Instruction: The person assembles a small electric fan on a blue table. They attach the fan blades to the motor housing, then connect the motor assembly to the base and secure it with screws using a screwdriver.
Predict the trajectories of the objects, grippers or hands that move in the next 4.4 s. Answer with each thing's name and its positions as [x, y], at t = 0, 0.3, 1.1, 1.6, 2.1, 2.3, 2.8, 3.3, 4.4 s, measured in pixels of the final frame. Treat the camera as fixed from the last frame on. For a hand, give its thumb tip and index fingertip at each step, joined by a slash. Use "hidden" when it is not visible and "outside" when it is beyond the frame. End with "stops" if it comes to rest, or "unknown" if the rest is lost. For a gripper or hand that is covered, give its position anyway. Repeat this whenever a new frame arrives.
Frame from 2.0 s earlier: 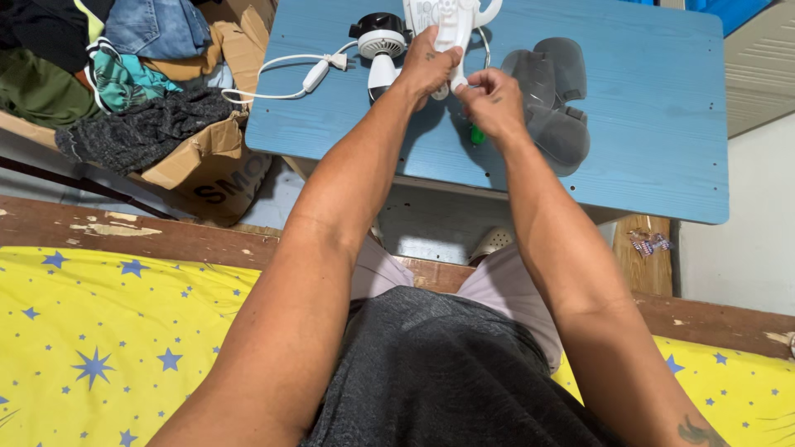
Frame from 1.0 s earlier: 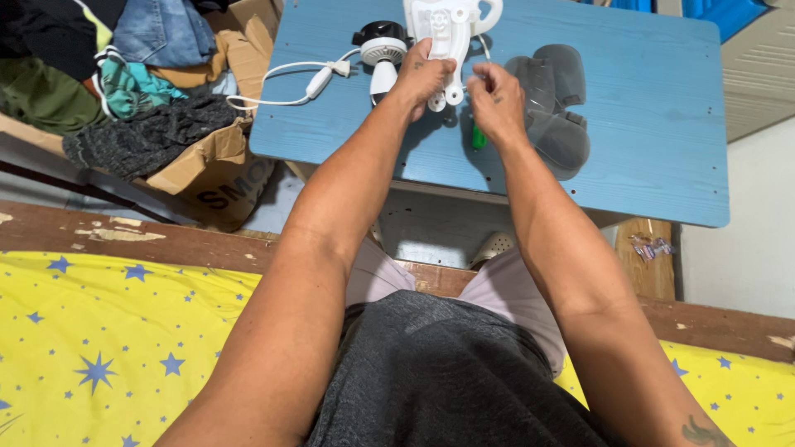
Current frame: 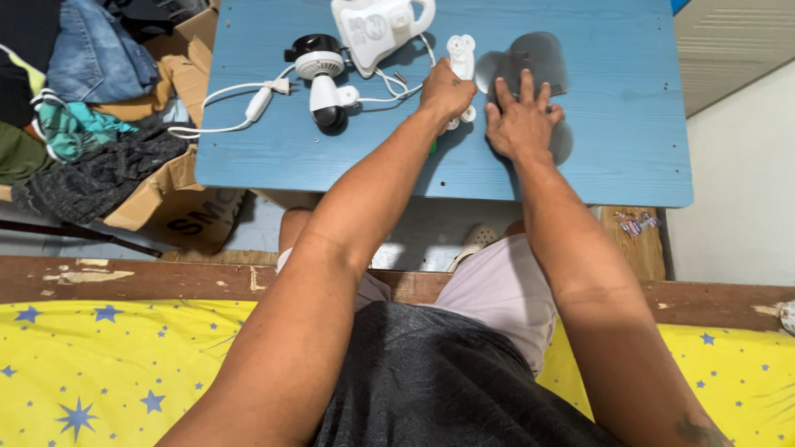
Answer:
white curved connecting arm: [461, 72] [476, 79] [464, 66] [438, 79] stops
translucent grey fan blade: [515, 77] [536, 79] stops
stack of grey fan blades: [537, 62] [556, 67] [554, 59] stops
small metal screws: hidden [414, 121] hidden hidden hidden hidden hidden hidden [396, 82]
left hand: [470, 87]/[458, 72] [481, 97]/[466, 82] [436, 74]/[433, 68] [359, 82]/[367, 77] [356, 90]/[362, 87] [357, 92]/[364, 77] [365, 106]/[365, 112] [375, 103]/[372, 105] [383, 89]/[385, 88]
right hand: [489, 109]/[499, 81] [498, 106]/[510, 77] [454, 86]/[454, 72] [403, 72]/[400, 64] [404, 76]/[406, 74] [402, 75]/[404, 77] [403, 79]/[394, 71] [424, 52]/[420, 53] [407, 82]/[407, 90]

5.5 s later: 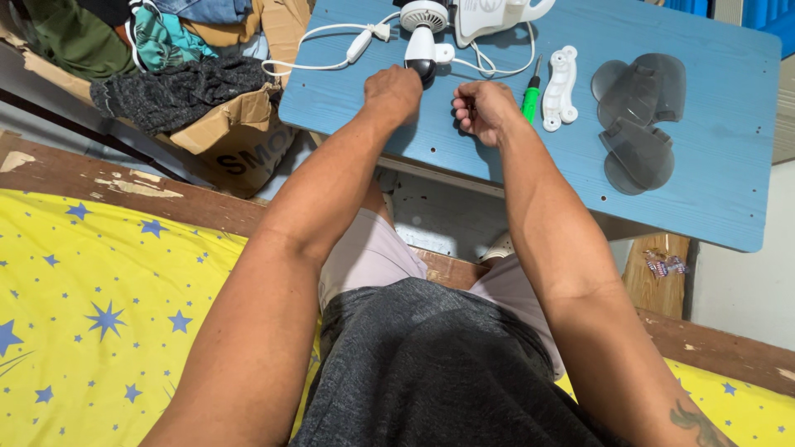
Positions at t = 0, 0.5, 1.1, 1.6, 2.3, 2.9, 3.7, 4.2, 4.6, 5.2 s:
black and white fan motor with cord: [424, 25] [424, 25] [424, 25] [424, 25] [424, 25] [420, 18] [393, 3] stops
white clamp base: [497, 14] [497, 14] [497, 14] [497, 14] [497, 14] [497, 14] [491, 2] [497, 29] [506, 32] [494, 16]
white curved connecting arm: [560, 87] [560, 87] [590, 76] stops
green screwdriver: [530, 99] [530, 99] [593, 112] [552, 111] [554, 107] [535, 88] stops
small metal screws: [470, 109] [522, 106] hidden hidden hidden [554, 107] stops
left hand: [404, 101]/[406, 94] [512, 91]/[505, 85] [552, 118]/[551, 82] [529, 116]/[536, 86] [525, 111]/[529, 86] [442, 64]/[421, 39] [416, 67]/[386, 24] [487, 31]/outside [482, 41]/[469, 23] [468, 12]/outside
right hand: [462, 86]/[459, 96] [522, 78]/[513, 89] [573, 94]/[573, 95] [549, 120]/[551, 109] [549, 103]/[551, 90] [475, 77]/[478, 60] [495, 47]/outside [482, 89]/[491, 72] [512, 71]/[529, 57] [525, 50]/[528, 40]

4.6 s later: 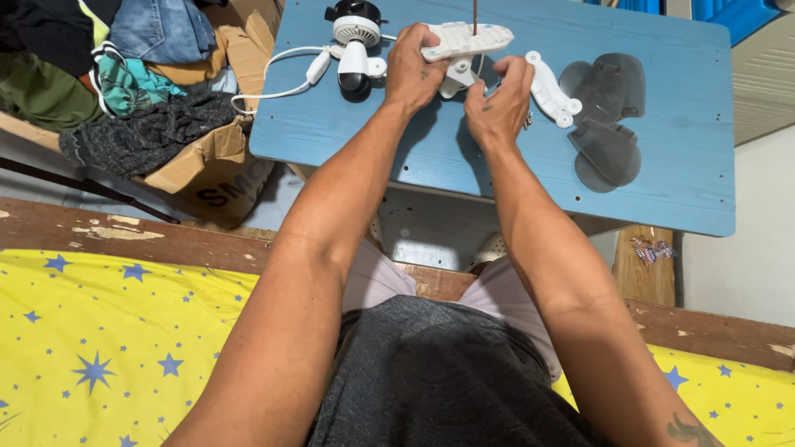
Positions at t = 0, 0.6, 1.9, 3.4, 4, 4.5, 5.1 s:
white clamp base: [466, 52] [452, 37] [492, 19] [491, 14] [482, 30] [479, 30] [487, 30]
left hand: [447, 59]/[432, 43] [430, 33]/[419, 20] [436, 105]/[422, 91] [483, 31]/[479, 39] [476, 53]/[464, 60] [466, 58]/[457, 56] [459, 61]/[432, 44]
right hand: [479, 86]/[494, 71] [489, 65]/[491, 55] [522, 28]/[512, 39] [517, 26]/[524, 5] [503, 31]/outside [494, 51]/[520, 4] [486, 66]/[504, 33]

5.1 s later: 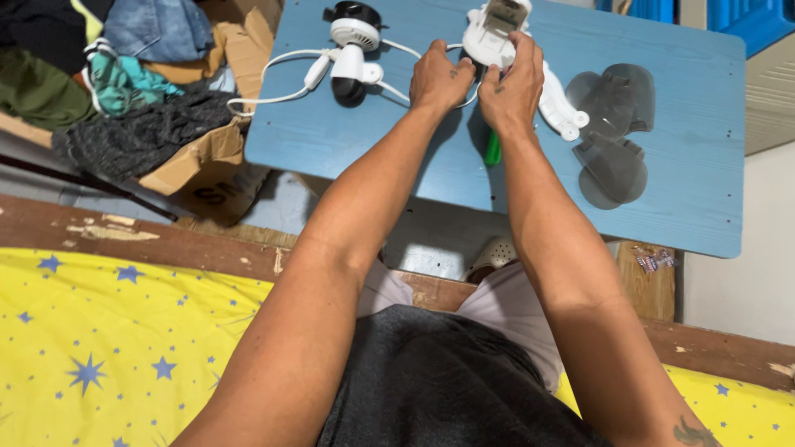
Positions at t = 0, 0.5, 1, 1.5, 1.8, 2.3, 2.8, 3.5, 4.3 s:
black and white fan motor with cord: [353, 42] [365, 43] [367, 43] [357, 39] [359, 35] [371, 29] [385, 43] [405, 56] [444, 99]
left hand: [468, 61]/[440, 43] [383, 85]/[357, 51] [374, 88]/[345, 52] [366, 72]/[335, 42] [373, 72]/[348, 34] [377, 63]/[353, 29] [381, 65]/[358, 42] [360, 55]/[376, 57] [454, 73]/[445, 55]
right hand: [495, 66]/[513, 33] [430, 102]/[429, 78] [441, 97]/[449, 74] [426, 116]/[418, 111] [435, 110]/[438, 112] [458, 84]/[469, 84] [490, 82]/[499, 85] [492, 70]/[501, 69] [454, 118]/[450, 48]

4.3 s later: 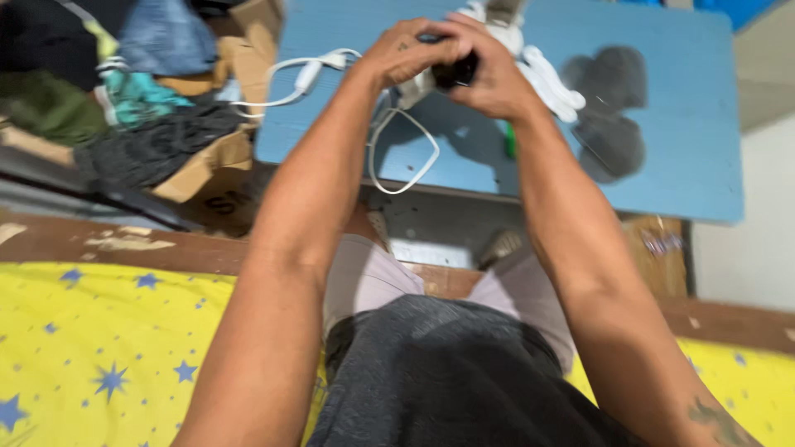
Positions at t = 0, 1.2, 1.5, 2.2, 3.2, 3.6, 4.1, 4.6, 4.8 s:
black and white fan motor with cord: [442, 68] [496, 49] [491, 48] [472, 36] [460, 35] [459, 37] [450, 22] [457, 29] [458, 25]
translucent grey fan blade: [611, 143] [580, 145] [580, 142] [543, 71] [522, 70] [511, 67] [527, 52] stops
left hand: [449, 50]/[439, 35] [512, 39]/[498, 42] [506, 37]/[485, 38] [483, 19]/[458, 23] [472, 19]/[443, 23] [472, 21]/[446, 20] [457, 11]/[433, 3] [476, 5]/[459, 12] [478, 1]/[460, 11]
right hand: [451, 95]/[444, 24] [562, 142]/[586, 104] [562, 133]/[585, 96] [519, 96]/[546, 44] [494, 94]/[516, 40] [484, 88]/[510, 38] [524, 48]/[561, 18] [534, 37]/[547, 46] [531, 36]/[544, 46]

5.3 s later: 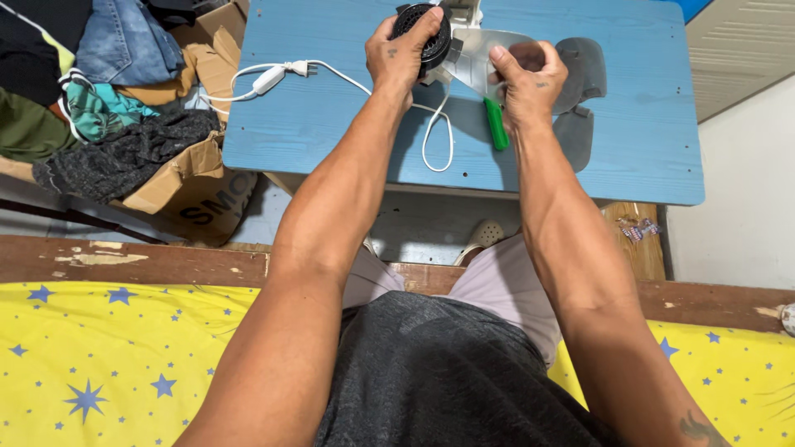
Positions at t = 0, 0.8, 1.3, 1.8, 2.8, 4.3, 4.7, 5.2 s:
black and white fan motor with cord: [422, 38] [442, 27] [460, 19] [507, 37] [492, 49] [427, 31] stops
translucent grey fan blade: [489, 62] [452, 105] [437, 108] [465, 120] [450, 122] [410, 117] stops
translucent grey fan blade: [570, 78] [570, 78] [570, 78] [570, 78] [552, 83] [496, 77] stops
left hand: [437, 11]/[422, 21] [451, 22]/[406, 14] [471, 21]/[453, 20] [519, 42]/[496, 35] [496, 44]/[486, 49] [428, 24]/[425, 27] stops
right hand: [491, 48]/[508, 52] [457, 77]/[457, 77] [471, 71]/[465, 74] [525, 94]/[528, 90] [538, 104]/[561, 97] [515, 61]/[528, 50] stops

